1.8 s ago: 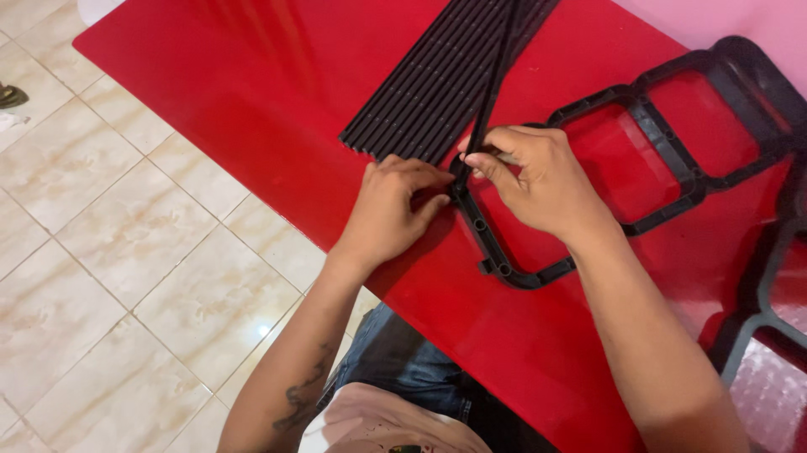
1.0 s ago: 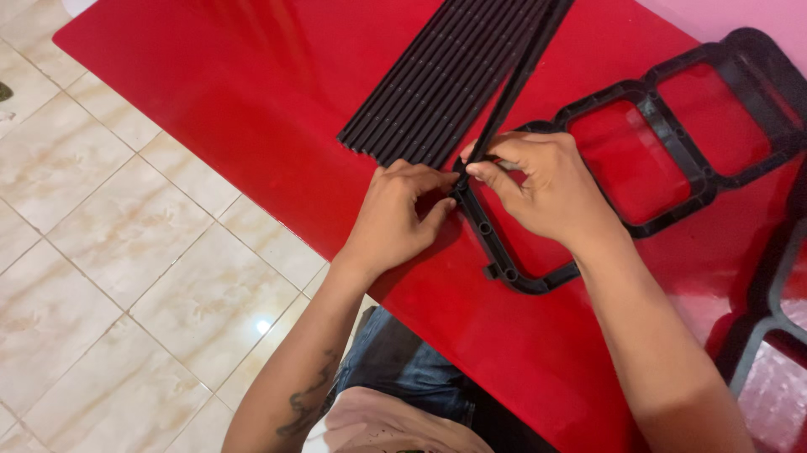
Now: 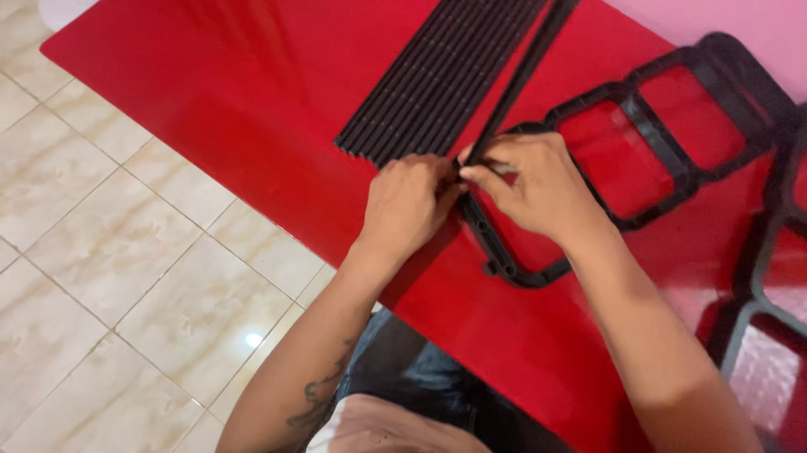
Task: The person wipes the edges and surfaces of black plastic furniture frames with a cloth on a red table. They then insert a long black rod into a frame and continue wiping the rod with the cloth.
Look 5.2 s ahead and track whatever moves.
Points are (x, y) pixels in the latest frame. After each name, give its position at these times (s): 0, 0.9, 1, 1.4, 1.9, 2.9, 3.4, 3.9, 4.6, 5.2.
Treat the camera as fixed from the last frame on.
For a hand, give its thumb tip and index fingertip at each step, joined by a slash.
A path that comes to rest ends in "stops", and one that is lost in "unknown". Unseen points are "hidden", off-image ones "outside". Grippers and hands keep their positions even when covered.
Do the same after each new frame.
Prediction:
long black rod: (521, 76) (545, 115) (545, 115) (545, 115) (545, 115) outside outside outside outside outside
gray and yellow cloth: hidden outside outside outside (757, 250) (521, 99) (519, 102) (524, 96) (547, 56) (540, 53)
left hand: (460, 186)/(449, 179) (757, 267)/(772, 235) (757, 272)/(773, 240) outside (755, 220)/(751, 181) (470, 138)/(469, 112) (468, 145)/(475, 107) (472, 151)/(476, 115) (473, 157)/(472, 129) (473, 155)/(475, 116)
right hand: (465, 168)/(468, 155) outside outside outside (789, 230)/(751, 185) (515, 93)/(535, 53) (493, 92)/(532, 66) (520, 65)/(525, 37) (558, 39)/(563, 5) (525, 26)/(567, 10)

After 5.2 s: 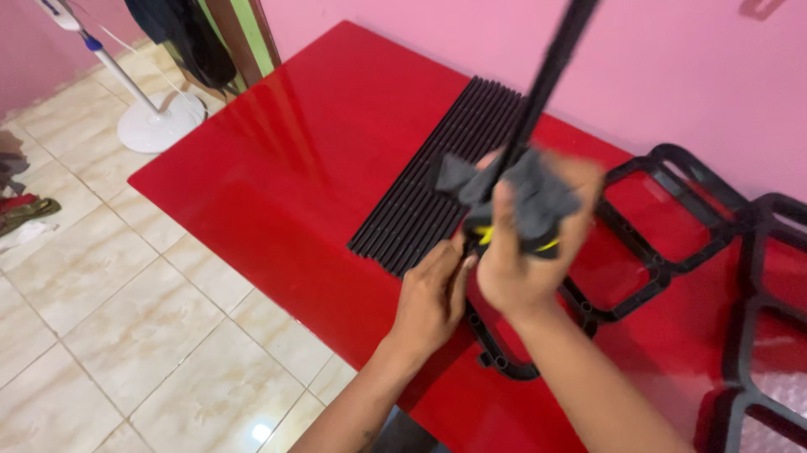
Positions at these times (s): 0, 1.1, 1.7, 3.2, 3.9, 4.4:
long black rod: (532, 113) (582, 64) (600, 91) (567, 119) (566, 99) (548, 107)
gray and yellow cloth: (514, 201) (678, 48) outside outside outside outside
left hand: (474, 258)/(474, 228) (576, 91)/outside (560, 107)/outside (543, 103)/outside outside outside
right hand: (502, 187)/(531, 175) outside outside outside outside outside

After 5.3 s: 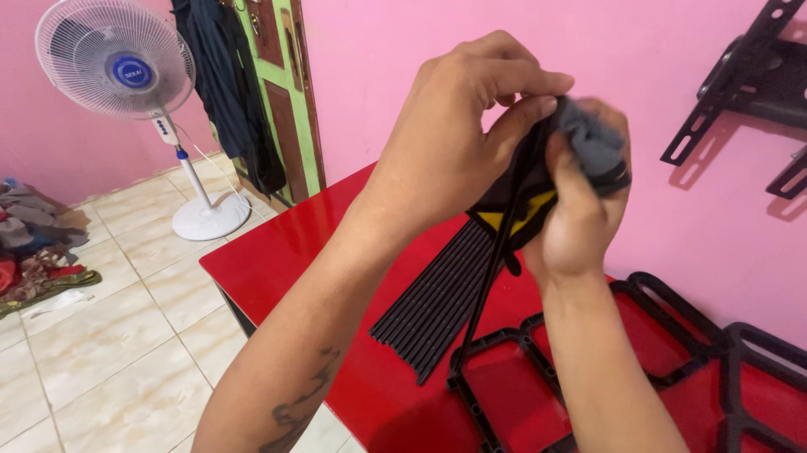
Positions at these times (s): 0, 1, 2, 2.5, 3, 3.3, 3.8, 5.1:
gray and yellow cloth: (555, 170) (525, 197) (560, 192) (552, 205) (527, 241) (549, 219) (526, 242) (517, 257)
left hand: (542, 103)/(568, 78) (525, 82)/(549, 65) (552, 104)/(573, 76) (564, 110)/(581, 78) (557, 100)/(582, 72) (562, 100)/(583, 71) (556, 98)/(576, 70) (563, 118)/(584, 89)
right hand: (556, 151)/(570, 127) (529, 171)/(537, 161) (546, 179)/(557, 165) (555, 177)/(566, 170) (531, 212)/(548, 208) (544, 197)/(559, 193) (522, 209)/(538, 208) (525, 238)/(535, 229)

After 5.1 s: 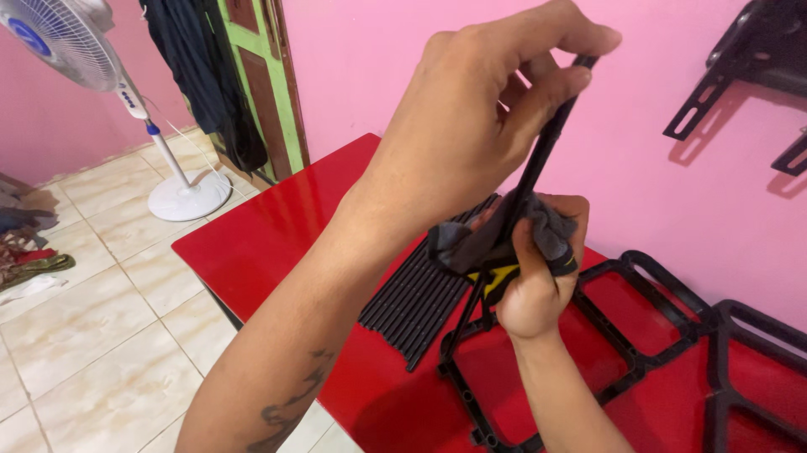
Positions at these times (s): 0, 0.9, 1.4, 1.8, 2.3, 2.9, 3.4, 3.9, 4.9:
gray and yellow cloth: (511, 242) (511, 253) (507, 258) (494, 271) (506, 261) (531, 243) (521, 277) (505, 291) (502, 290)
left hand: (567, 84)/(593, 50) (557, 130)/(583, 33) (548, 142)/(582, 40) (531, 135)/outside (541, 152)/(543, 62) (548, 164)/(550, 112) (549, 176)/(546, 126) (533, 180)/(529, 151) (526, 175)/(522, 138)
right hand: (519, 221)/(530, 211) (503, 231)/(532, 222) (502, 234)/(524, 228) (487, 251)/(504, 239) (506, 229)/(513, 223) (533, 224)/(528, 199) (517, 263)/(536, 242) (488, 262)/(503, 247) (490, 268)/(504, 253)

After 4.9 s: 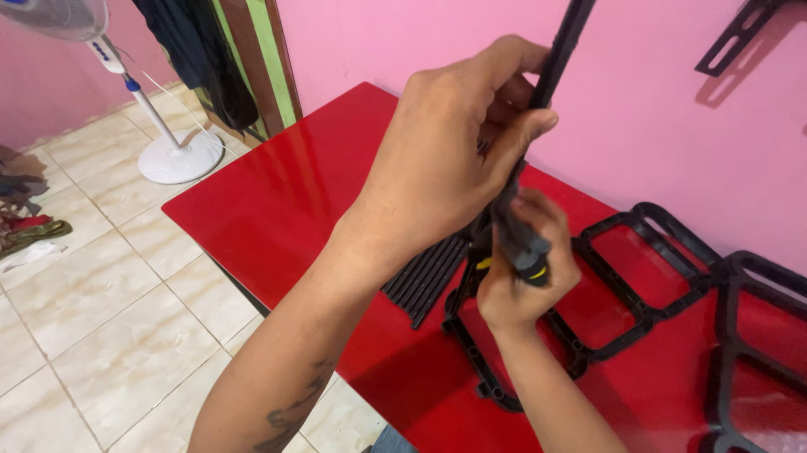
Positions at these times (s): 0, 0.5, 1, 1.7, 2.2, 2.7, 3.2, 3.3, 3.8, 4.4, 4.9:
long black rod: (522, 151) (536, 165) (540, 184) (488, 185) (480, 167) (489, 115) (505, 66) (513, 54) (552, 15) (537, 58) (498, 84)
black plastic rack frame: (590, 302) (590, 302) (590, 302) (590, 302) (590, 302) (596, 277) (589, 269) stops
gray and yellow cloth: (512, 247) (561, 207) (523, 247) (498, 278) (506, 256) (555, 172) (496, 183) (505, 160) (485, 198) (482, 194) (464, 205)
left hand: (548, 115)/(546, 70) (559, 144)/(554, 102) (579, 164)/(562, 127) (517, 189)/(514, 151) (473, 298)/(439, 237) (466, 303)/(437, 237) (458, 248)/(462, 226) (460, 249)/(463, 238) (455, 259)/(462, 234) (449, 265)/(454, 232) (446, 263)/(454, 247)
right hand: (499, 224)/(515, 208) (558, 188)/(560, 169) (533, 216)/(504, 220) (487, 261)/(502, 242) (496, 239)/(509, 224) (548, 155)/(578, 142) (495, 170)/(502, 154) (502, 153)/(517, 137) (487, 194)/(505, 180) (486, 188)/(507, 176) (461, 207)/(469, 197)

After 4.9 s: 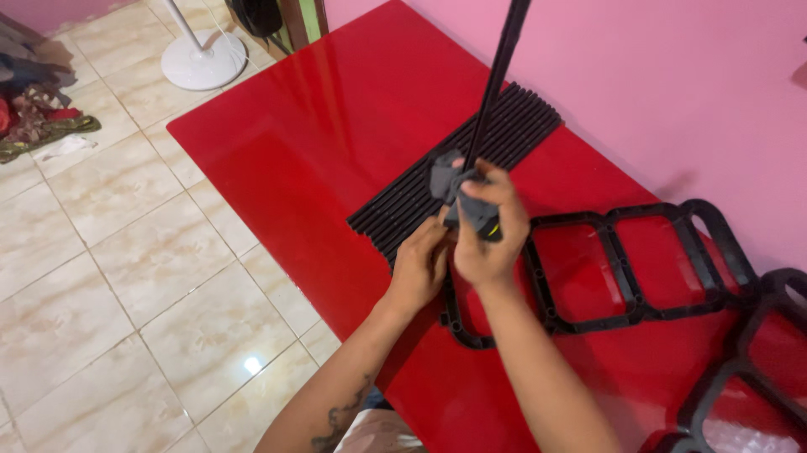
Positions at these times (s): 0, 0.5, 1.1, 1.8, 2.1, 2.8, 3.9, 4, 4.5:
long black rod: (489, 101) (522, 99) (500, 134) (488, 134) (500, 161) stops
gray and yellow cloth: (463, 195) (484, 179) (468, 200) (459, 229) (471, 235) (428, 307) (411, 325) (411, 325) (429, 323)
long black rod: hidden hidden hidden hidden hidden (432, 149) (430, 132) (417, 131) (482, 160)
left hand: (444, 241)/(454, 227) (449, 239)/(459, 222) (443, 242)/(458, 227) (418, 218)/(425, 201) (441, 222)/(449, 204) (357, 213)/(352, 203) (342, 254)/(348, 240) (357, 260)/(363, 244) (425, 309)/(430, 277)
right hand: (460, 195)/(469, 187) (485, 174)/(526, 139) (473, 188)/(486, 189) (458, 219)/(461, 211) (470, 227)/(467, 216) (401, 297)/(411, 272) (372, 220)/(375, 204) (373, 217)/(379, 205) (452, 254)/(451, 223)

